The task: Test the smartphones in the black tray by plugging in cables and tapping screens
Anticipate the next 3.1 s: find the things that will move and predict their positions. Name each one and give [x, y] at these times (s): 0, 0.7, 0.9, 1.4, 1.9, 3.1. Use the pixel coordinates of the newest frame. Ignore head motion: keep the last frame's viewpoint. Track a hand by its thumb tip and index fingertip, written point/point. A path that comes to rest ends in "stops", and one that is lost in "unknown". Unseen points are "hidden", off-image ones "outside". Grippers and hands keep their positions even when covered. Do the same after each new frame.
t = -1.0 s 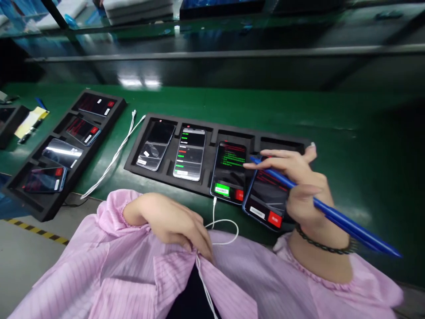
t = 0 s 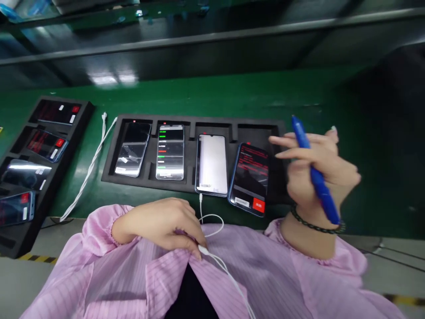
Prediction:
blue pen: [315, 170] [285, 198] [291, 199] [248, 191] [292, 230] [288, 204]
white earphone cable: [219, 230] [225, 225] [230, 228] [229, 227] stops
left hand: [204, 258]/[203, 259] [208, 263]/[210, 255] [202, 270]/[214, 248] [224, 227]/[199, 224] [212, 207]/[189, 210] [199, 196]/[189, 207]
right hand: [285, 167]/[269, 164] [243, 193]/[267, 198] [249, 199]/[273, 198] [224, 181]/[217, 173] [238, 189]/[236, 193] [225, 186]/[229, 200]

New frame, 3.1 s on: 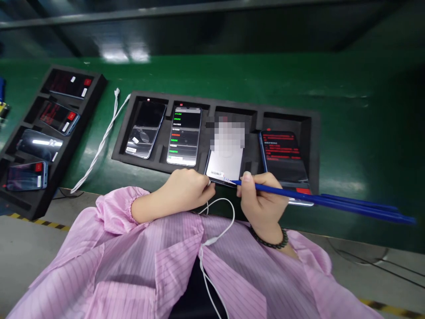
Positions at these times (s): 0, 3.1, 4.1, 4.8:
blue pen: [315, 200] hidden [272, 215] [267, 211]
white earphone cable: [232, 215] [217, 200] [232, 214] [232, 214]
left hand: [210, 184]/[197, 193] [217, 185]/[204, 184] [215, 182]/[199, 188] [214, 181]/[198, 188]

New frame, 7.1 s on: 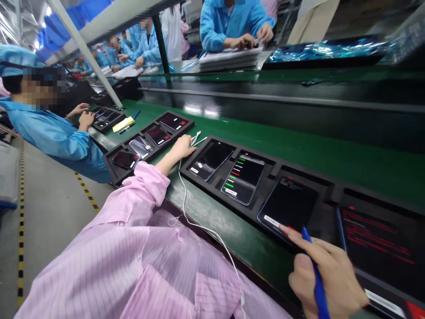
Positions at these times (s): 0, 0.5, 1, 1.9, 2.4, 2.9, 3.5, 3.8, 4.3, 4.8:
blue pen: [317, 282] [339, 272] [359, 264] [386, 218] [373, 220] [392, 226] outside [404, 220] [384, 223] [372, 222]
white earphone cable: [206, 230] [193, 223] [211, 240] [274, 314] [285, 311] [275, 298] [236, 244] [223, 239] [272, 279] [283, 284]
bunch of white charging cables: [195, 139] [189, 129] [238, 158] [271, 236] [277, 236] [265, 223] [218, 205] stops
smartphone with changing test screens: [288, 208] [288, 208] [288, 208] [287, 209] [288, 209] [287, 206] [257, 174] stops
black foam phone tray: [267, 191] [267, 191] [267, 191] [267, 191] [267, 191] [267, 191] [263, 179] [252, 167] stops
left hand: [193, 150]/[191, 147] [188, 137]/[191, 134] [234, 157]/[215, 154] [280, 245]/[256, 243] [290, 243]/[255, 248] [284, 229]/[252, 239] [235, 191]/[222, 201] [207, 178]/[201, 184] [298, 248]/[282, 258] [294, 243]/[283, 253]

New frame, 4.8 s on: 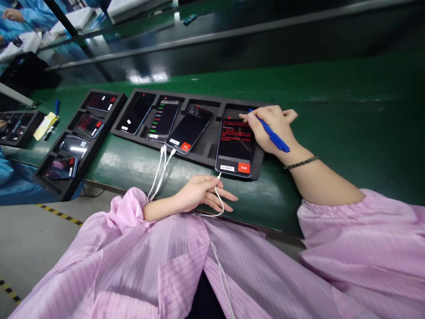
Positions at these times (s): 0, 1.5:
blue pen: [270, 133] [283, 133]
white earphone cable: [216, 214] [219, 198]
left hand: [224, 176]/[219, 188] [197, 239]/[189, 242]
right hand: [246, 114]/[240, 122] [269, 107]/[258, 104]

